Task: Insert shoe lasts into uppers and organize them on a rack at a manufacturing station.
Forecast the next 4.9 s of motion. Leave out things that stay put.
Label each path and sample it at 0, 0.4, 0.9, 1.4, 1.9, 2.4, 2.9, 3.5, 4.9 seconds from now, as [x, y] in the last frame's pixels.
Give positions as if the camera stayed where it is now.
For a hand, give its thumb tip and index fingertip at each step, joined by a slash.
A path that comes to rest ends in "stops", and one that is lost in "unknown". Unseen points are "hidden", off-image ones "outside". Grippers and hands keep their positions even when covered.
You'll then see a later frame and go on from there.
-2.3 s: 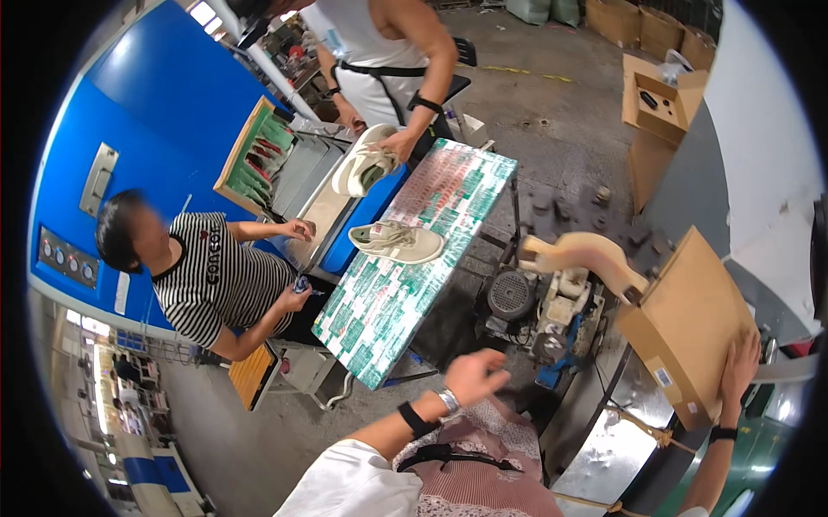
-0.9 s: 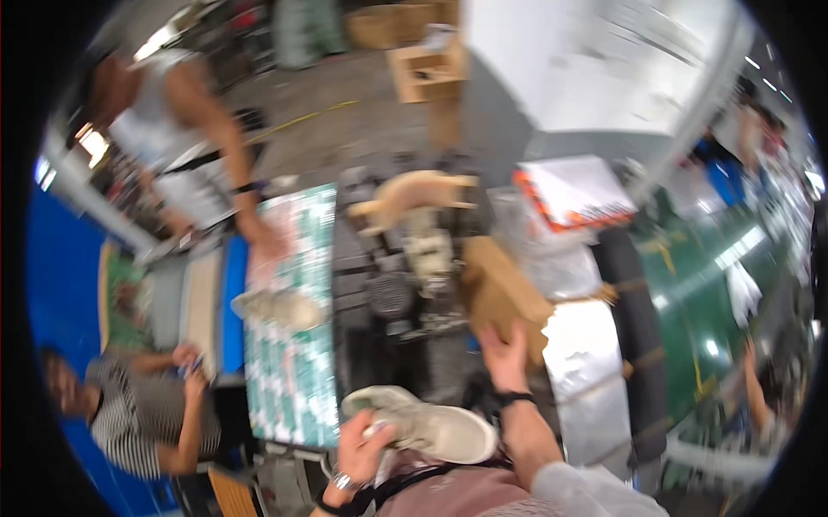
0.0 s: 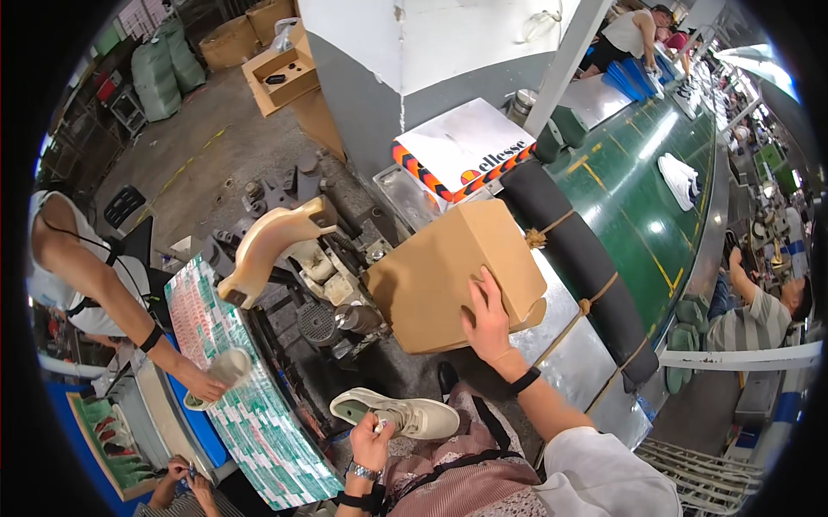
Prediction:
brown cardboard shoe box: [453, 275] [455, 273] [477, 270] [454, 179] [452, 175] [451, 150] [466, 140] stops
beige sneaker: [399, 415] [410, 386] [410, 390] [426, 413] [462, 407] [450, 402] [445, 402] [465, 400] [382, 337]
green shoe last: [354, 410] [368, 385] [373, 381] [381, 410] [414, 398] [400, 402] [396, 399] [413, 388] hidden
left hand: [392, 424]/[378, 431] [404, 383]/[393, 388] [407, 402]/[396, 405] [425, 422]/[413, 427] [453, 421]/[438, 426] [443, 418]/[430, 424] [442, 414]/[428, 419] [491, 423]/[466, 425] [394, 348]/[393, 334]
right hand: [461, 317]/[466, 286] [480, 313]/[475, 287] [535, 287]/[547, 234] [486, 171]/[497, 140] [489, 218]/[473, 165] [530, 165]/[508, 133] [423, 211]/[411, 175] [469, 355]/[434, 369] [370, 337]/[341, 271]

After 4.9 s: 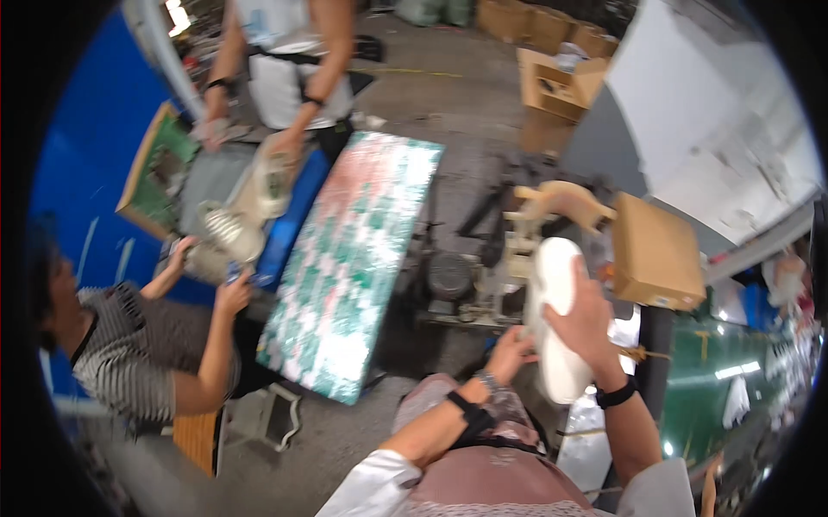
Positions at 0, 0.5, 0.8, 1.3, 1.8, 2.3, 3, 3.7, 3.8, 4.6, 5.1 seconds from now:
beige sneaker: [559, 319] [563, 330] [560, 333] [521, 374] [482, 419] [627, 377] [620, 379] stops
beige sneaker: hidden [350, 222] [350, 222] [350, 222] [350, 222] [350, 222] [350, 222] [353, 226] [354, 222] [506, 373] [572, 393]
green shoe last: hidden hidden hidden [547, 309] [584, 351] [613, 445] [604, 455] [596, 464] stops
green shoe last: hidden [305, 218] [305, 218] [305, 218] [305, 218] [305, 218] [305, 218] hidden hidden [466, 322] [543, 362]
left hand: [534, 336]/[536, 328] [547, 327]/[581, 325] [531, 339]/[550, 339] [482, 365]/[506, 370] [442, 437]/[426, 395] [584, 386]/[603, 361] [401, 384]/[391, 381] [343, 227]/[334, 227] [335, 220]/[322, 220] [483, 375]/[474, 359] [540, 435]/[540, 431]
right hand: [553, 312]/[585, 259] [557, 327]/[587, 279] [546, 335]/[594, 292] [582, 360]/[569, 344] [595, 337]/[558, 334] [599, 453]/[613, 450] [614, 416]/[626, 400] [539, 451]/[546, 444] [531, 451]/[537, 443] [562, 371]/[528, 352] [599, 374]/[569, 358]

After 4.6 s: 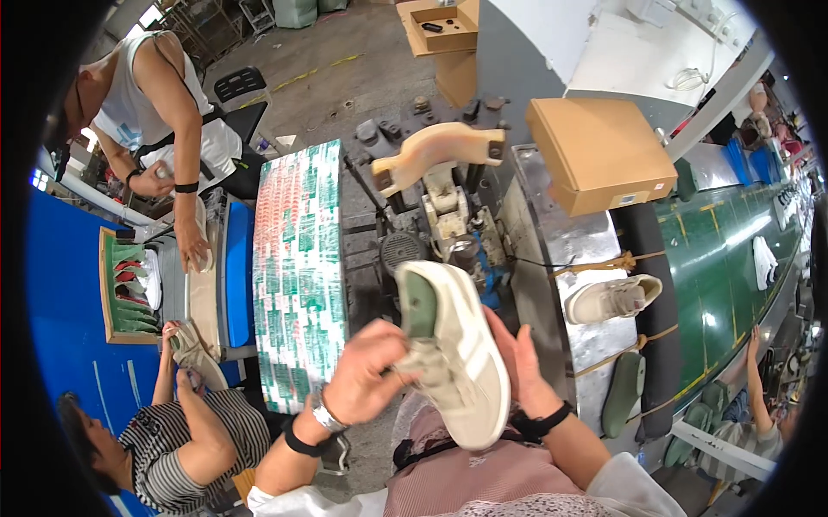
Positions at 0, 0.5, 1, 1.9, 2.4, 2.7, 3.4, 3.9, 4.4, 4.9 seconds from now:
beige sneaker: [613, 299] [613, 299] [613, 299] [613, 299] [613, 299] [613, 299] [613, 299] [613, 299] [606, 290] [671, 309]
beige sneaker: [453, 355] [535, 352] [511, 273] [471, 267] [482, 272] [449, 335] [522, 361] [600, 322] [589, 333] [634, 341]
green shoe last: [419, 304] [512, 325] hidden hidden hidden [443, 269] [651, 355] [659, 390] [661, 360] [628, 411]
left hand: [414, 374]/[394, 363] [506, 414]/[501, 412] [480, 289]/[480, 278] [457, 282]/[471, 273] [473, 307]/[482, 299] [422, 354]/[434, 345] [533, 377]/[506, 345] [625, 337]/[622, 307] [634, 319]/[636, 312] [648, 346]/[665, 335]
right hand: [524, 327]/[484, 317] [565, 320]/[523, 313] [486, 261]/[518, 200] [451, 282]/[478, 220] [457, 329]/[501, 274] [506, 280]/[478, 275] [635, 349]/[663, 315] [639, 396]/[658, 387] [622, 391]/[637, 385] [624, 406]/[630, 406]

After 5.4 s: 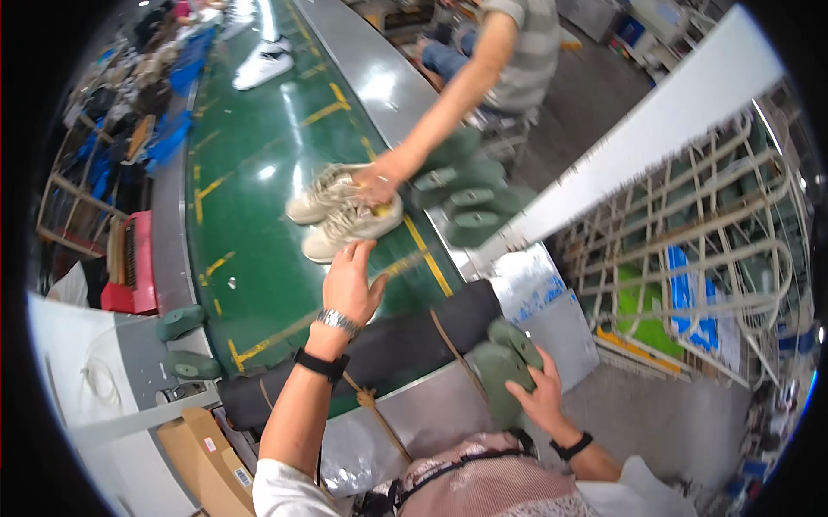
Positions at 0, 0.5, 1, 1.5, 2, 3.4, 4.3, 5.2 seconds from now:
green shoe last: [499, 383] [482, 373] [503, 377] [515, 382] [519, 385] [516, 383] [209, 297] [165, 295]
green shoe last: [517, 346] [507, 339] [536, 352] [540, 359] [538, 361] [529, 362] [178, 276] [156, 278]
left hand: [382, 279]/[372, 242] [406, 433]/[399, 423] [396, 449]/[387, 443] [397, 439]/[389, 439] [400, 440]/[399, 443] [412, 442]/[409, 444] [326, 442]/[330, 446] [325, 442]/[328, 446]
right hand: [509, 387]/[521, 365] [492, 390]/[500, 361] [510, 394]/[515, 371] [509, 395]/[514, 372] [513, 392]/[517, 371] [520, 388]/[523, 367] [201, 295]/[208, 271] [198, 350]/[185, 324]

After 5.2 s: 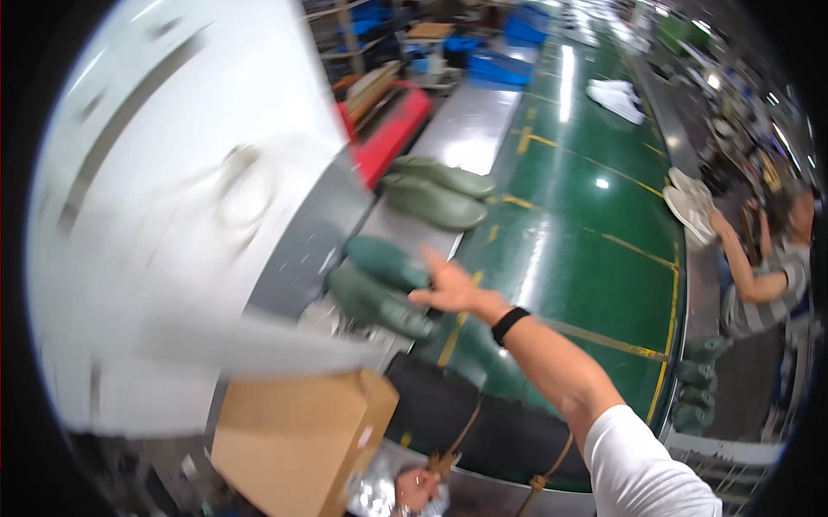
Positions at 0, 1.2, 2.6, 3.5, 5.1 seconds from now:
beige sneaker with green last: hidden outside [494, 500] [524, 482] outside
pair of white sneakers: hidden outside outside outside [640, 371]
left hand: [437, 475]/[436, 480] outside outside outside outside
right hand: [414, 295]/[421, 252] outside [507, 513]/[518, 490] [529, 494]/[541, 477] [636, 358]/[657, 333]

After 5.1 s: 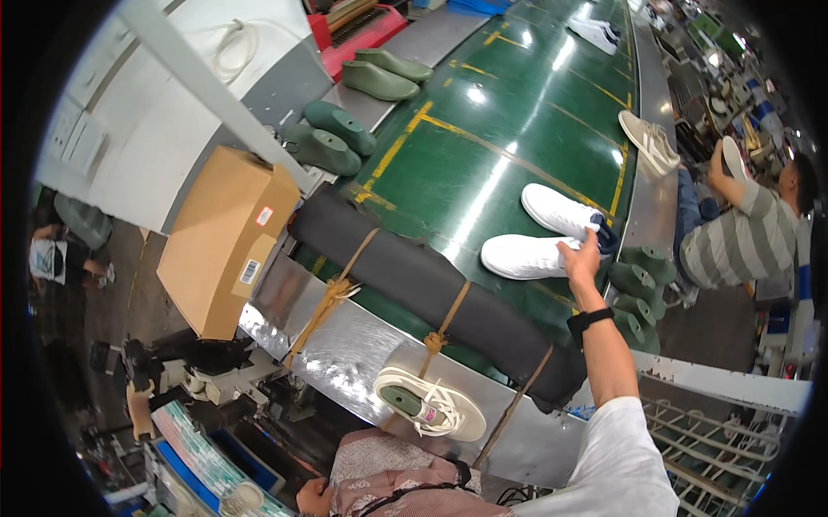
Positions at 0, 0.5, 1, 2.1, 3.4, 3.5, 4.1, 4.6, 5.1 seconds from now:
beige sneaker with green last: [242, 500] [242, 500] [247, 497] [229, 432] [232, 425] [231, 426] [235, 429] [239, 435] [273, 474]
pair of white sneakers: [549, 235] [548, 225] [308, 495] stops
left hand: [333, 488]/[323, 484] [340, 496]/[333, 493] [244, 497]/[241, 504] [237, 440]/[238, 433] [245, 433]/[248, 426] [246, 432]/[250, 426] [246, 434]/[265, 417] [236, 435]/[247, 411] [266, 491]/[287, 480]
right hand: [559, 243]/[587, 226] [581, 206]/[602, 201] [371, 412]/[369, 382] [208, 442]/[181, 402] [211, 439]/[172, 406] [212, 441]/[169, 411] [219, 447]/[175, 426] [221, 452]/[180, 431] [244, 445]/[241, 437]

